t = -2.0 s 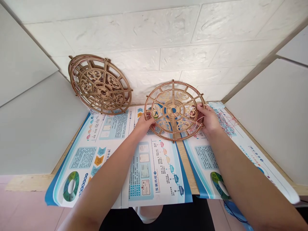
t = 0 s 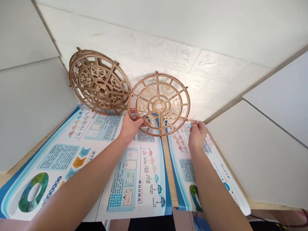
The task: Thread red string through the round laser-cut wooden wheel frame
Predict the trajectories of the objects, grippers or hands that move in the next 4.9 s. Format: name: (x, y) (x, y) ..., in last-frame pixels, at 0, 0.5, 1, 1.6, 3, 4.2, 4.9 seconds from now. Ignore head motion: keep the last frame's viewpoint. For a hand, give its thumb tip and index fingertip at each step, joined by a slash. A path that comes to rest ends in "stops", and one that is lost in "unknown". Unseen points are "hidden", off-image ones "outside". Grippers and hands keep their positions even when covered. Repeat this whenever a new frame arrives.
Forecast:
round laser-cut wooden wheel frame: (159, 106) (157, 105) (161, 105) (167, 108) (158, 111) (158, 125) (160, 127)
thin red string: (191, 121) hidden hidden hidden hidden (183, 125) (183, 127)
left hand: (145, 120)/(140, 111) (146, 121)/(140, 110) (150, 122)/(144, 112) (156, 126)/(152, 117) (142, 122)/(139, 117) (144, 117)/(139, 121) (148, 120)/(143, 123)
right hand: (191, 123)/(191, 125) (164, 130)/(166, 132) (165, 128)/(167, 130) (169, 129)/(172, 130) (177, 124)/(174, 127) (183, 123)/(181, 126) (181, 129)/(182, 132)

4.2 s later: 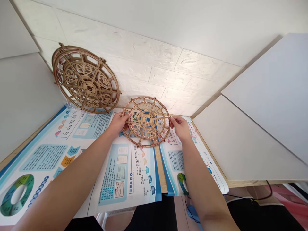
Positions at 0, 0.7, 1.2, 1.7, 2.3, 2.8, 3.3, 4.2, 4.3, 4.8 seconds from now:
thin red string: (171, 119) (171, 121) (171, 120) (167, 123) (162, 127) (163, 129) (161, 130) (162, 128) (162, 128) (162, 131)

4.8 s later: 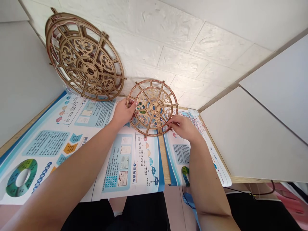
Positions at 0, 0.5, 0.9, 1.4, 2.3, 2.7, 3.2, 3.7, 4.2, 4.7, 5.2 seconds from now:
round laser-cut wooden wheel frame: (153, 107) (153, 107) (153, 108) (154, 106) (155, 110) (157, 112) stops
thin red string: (168, 123) (167, 122) (169, 123) (169, 122) (181, 109) (182, 110) (182, 111) (179, 112) stops
left hand: (137, 102)/(134, 106) (139, 102)/(134, 106) (138, 103)/(135, 106) (139, 103)/(134, 107) (140, 103)/(135, 107) (142, 105)/(137, 109) stops
right hand: (171, 123)/(166, 126) (169, 123)/(168, 123) (171, 123)/(168, 126) (171, 124)/(169, 125) (181, 109)/(182, 110) (181, 110)/(180, 112) (181, 111)/(181, 112) (179, 111)/(178, 113) stops

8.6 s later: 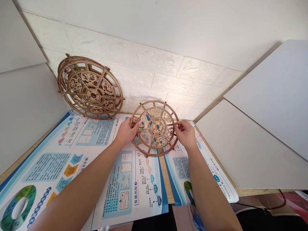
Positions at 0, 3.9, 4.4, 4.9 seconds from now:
round laser-cut wooden wheel frame: (156, 128) (151, 131) stops

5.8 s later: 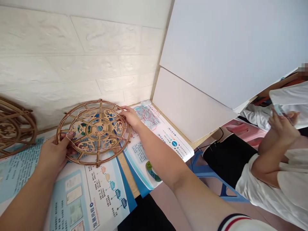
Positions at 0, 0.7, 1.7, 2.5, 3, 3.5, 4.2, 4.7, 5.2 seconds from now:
left hand: (79, 131)/(69, 138) (73, 130)/(66, 137) (71, 130)/(65, 138) (75, 140)/(72, 132) (72, 141)/(70, 134) (75, 140)/(71, 134) stops

